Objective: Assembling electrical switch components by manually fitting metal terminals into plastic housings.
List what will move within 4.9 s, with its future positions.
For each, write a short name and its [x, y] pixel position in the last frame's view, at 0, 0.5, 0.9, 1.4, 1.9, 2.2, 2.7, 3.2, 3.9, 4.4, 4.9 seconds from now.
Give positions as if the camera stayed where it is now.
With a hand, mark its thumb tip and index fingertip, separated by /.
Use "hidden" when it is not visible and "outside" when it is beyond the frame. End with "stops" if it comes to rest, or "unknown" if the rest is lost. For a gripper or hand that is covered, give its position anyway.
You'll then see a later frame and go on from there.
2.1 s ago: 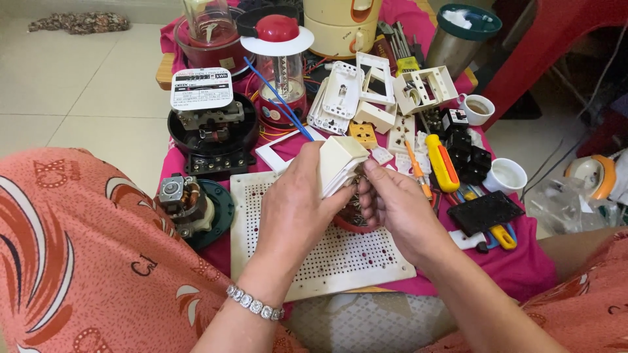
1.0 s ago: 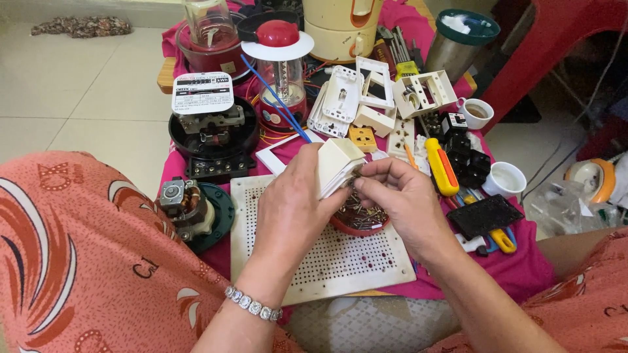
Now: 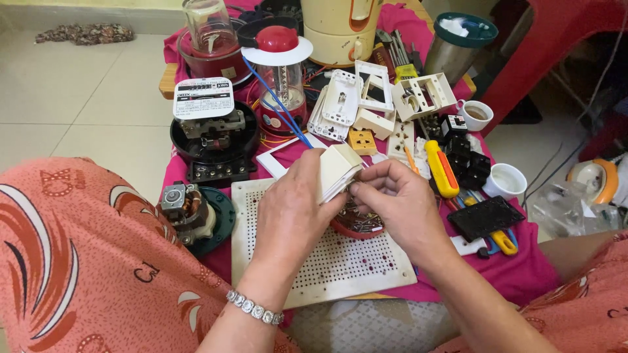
right hand: [354, 190]/[362, 179] [361, 180]/[357, 189] [352, 188]/[357, 186] [357, 180]/[352, 190] [353, 190]/[354, 191] [352, 183]/[355, 188] [364, 175]/[354, 192] [355, 185]/[354, 190] [358, 180]/[355, 184] [357, 178]/[353, 187] [363, 177]/[354, 187]

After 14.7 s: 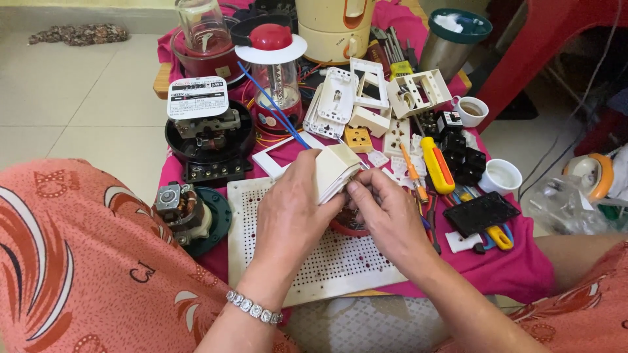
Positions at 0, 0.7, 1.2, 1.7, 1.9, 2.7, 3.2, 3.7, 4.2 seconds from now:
right hand: [356, 185]/[348, 193] [355, 184]/[349, 191] [355, 182]/[349, 189] [355, 182]/[349, 189] [354, 183]/[348, 190] [355, 181]/[352, 183] [349, 177]/[347, 182] [345, 177]/[343, 179] [346, 184]/[344, 185]

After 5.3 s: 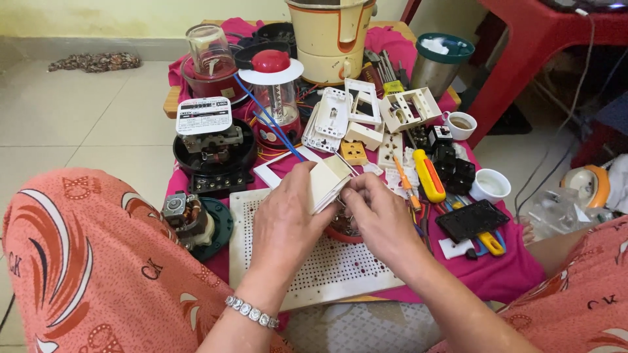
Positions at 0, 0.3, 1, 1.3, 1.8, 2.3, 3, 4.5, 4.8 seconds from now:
right hand: [349, 194]/[345, 195] [347, 192]/[345, 194] [346, 196]/[347, 196] [351, 192]/[342, 202] [354, 190]/[345, 199] [352, 190]/[345, 197] [353, 185]/[346, 192] [352, 180]/[344, 189] [351, 179]/[343, 189]

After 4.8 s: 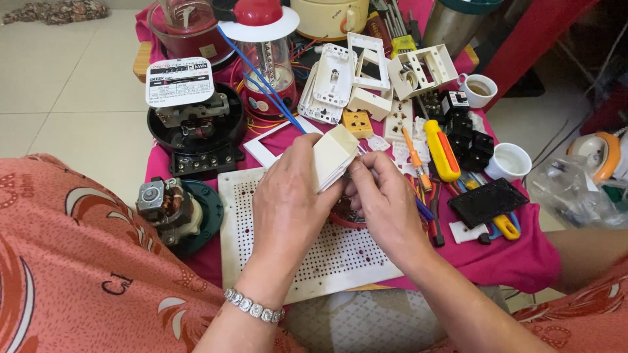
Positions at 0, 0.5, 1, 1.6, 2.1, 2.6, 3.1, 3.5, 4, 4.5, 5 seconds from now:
left hand: [340, 184]/[320, 141] [342, 185]/[319, 140] [337, 183]/[316, 140] [333, 181]/[317, 136] [333, 184]/[319, 137] [337, 184]/[320, 140] [337, 184]/[319, 140] [336, 186]/[318, 141] [335, 183]/[319, 140] [334, 185]/[318, 139] [328, 187]/[315, 141]

